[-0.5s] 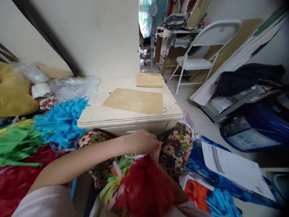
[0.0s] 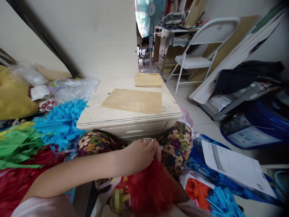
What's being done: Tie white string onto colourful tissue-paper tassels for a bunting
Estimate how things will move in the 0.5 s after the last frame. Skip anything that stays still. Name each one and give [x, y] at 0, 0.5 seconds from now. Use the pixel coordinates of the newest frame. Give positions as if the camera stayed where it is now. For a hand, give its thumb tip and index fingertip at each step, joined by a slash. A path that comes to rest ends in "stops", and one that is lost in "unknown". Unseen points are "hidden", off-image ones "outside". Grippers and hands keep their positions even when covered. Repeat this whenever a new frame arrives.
white string: [147, 140] [150, 145]
left hand: [149, 154]/[151, 151] [127, 144]/[124, 149]

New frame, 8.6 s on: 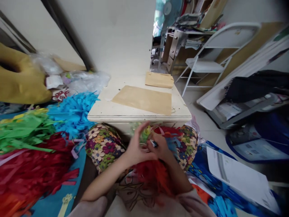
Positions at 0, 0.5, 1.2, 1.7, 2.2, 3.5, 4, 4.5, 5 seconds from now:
bunch of colourful tissue-paper tassels: [154, 166] [145, 163] [146, 158] [147, 154] [142, 148] [216, 206] [233, 199] [256, 190] [204, 144]
stack of printed tassel bunting packaging cards: [239, 178] [239, 178] [239, 178] [239, 178] [239, 178] [239, 178] [239, 178] outside [125, 113]
left hand: [153, 158]/[146, 127] [156, 158]/[152, 129] unknown
right hand: [148, 141]/[151, 145] [145, 138]/[148, 142] [139, 155]/[155, 132] [141, 144]/[144, 135] [144, 134]/[143, 137] [212, 178]/[212, 182] unknown

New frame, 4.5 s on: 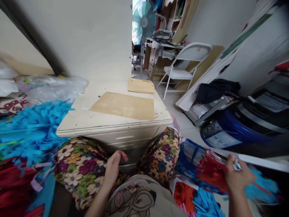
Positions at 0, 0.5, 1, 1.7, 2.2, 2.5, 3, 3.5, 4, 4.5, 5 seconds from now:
bunch of colourful tissue-paper tassels: [224, 175] [184, 145] [175, 178] [160, 193] [152, 195] [152, 190] [146, 189] [146, 190] [143, 195] [146, 190] [153, 193]
white string: hidden hidden [163, 176] [148, 185] [145, 185] [144, 183] [145, 182] [148, 190] [145, 199] [147, 187] [146, 188]
stack of printed tassel bunting packaging cards: [255, 161] [106, 122] [113, 125] [107, 119] [82, 117] [60, 115] [64, 114] [70, 114] [85, 113] [119, 113] [123, 115]
left hand: [120, 153]/[125, 159] [129, 148]/[129, 138] [131, 146]/[126, 141] [129, 133]/[124, 127] [115, 130]/[108, 124] [113, 131]/[102, 124] [114, 134]/[103, 126] [116, 135]/[107, 129] [120, 139]/[111, 131] [113, 122]/[103, 113] [148, 164]/[149, 160]
right hand: [230, 157]/[228, 161] [149, 161]/[144, 156] [156, 163]/[151, 144] [146, 167]/[151, 174] [139, 172]/[148, 170] [149, 152]/[151, 167] [147, 158]/[149, 170] [148, 162]/[152, 175] [139, 177]/[146, 181] [145, 160]/[150, 168] [151, 170]/[140, 164]

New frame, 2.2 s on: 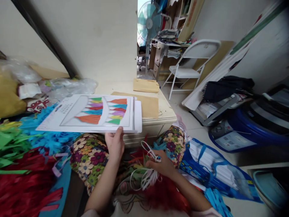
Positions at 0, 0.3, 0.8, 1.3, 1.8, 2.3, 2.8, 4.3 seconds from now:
bunch of colourful tissue-paper tassels: [156, 186] [156, 181] [150, 180] [150, 180] [147, 186] [150, 181] [157, 182] [155, 174]
white string: [149, 176] [148, 174] [150, 173] [152, 180] [150, 189] [151, 178] [150, 177] [150, 171]
stack of printed tassel bunting packaging cards: [94, 113] [77, 110] [80, 110] [85, 111] [96, 110] [125, 110] [129, 112] [129, 112]
left hand: [122, 125]/[116, 120] [120, 126]/[110, 120] [121, 129]/[112, 122] [123, 130]/[114, 124] [126, 134]/[119, 127] [120, 119]/[111, 111] [152, 157]/[153, 154] [152, 155]/[154, 156]
right hand: [144, 164]/[153, 164] [153, 146]/[155, 161] [151, 152]/[154, 163] [152, 156]/[156, 168] [144, 169]/[150, 174] [149, 154]/[155, 162] [154, 161]/[144, 157] [153, 143]/[154, 151]

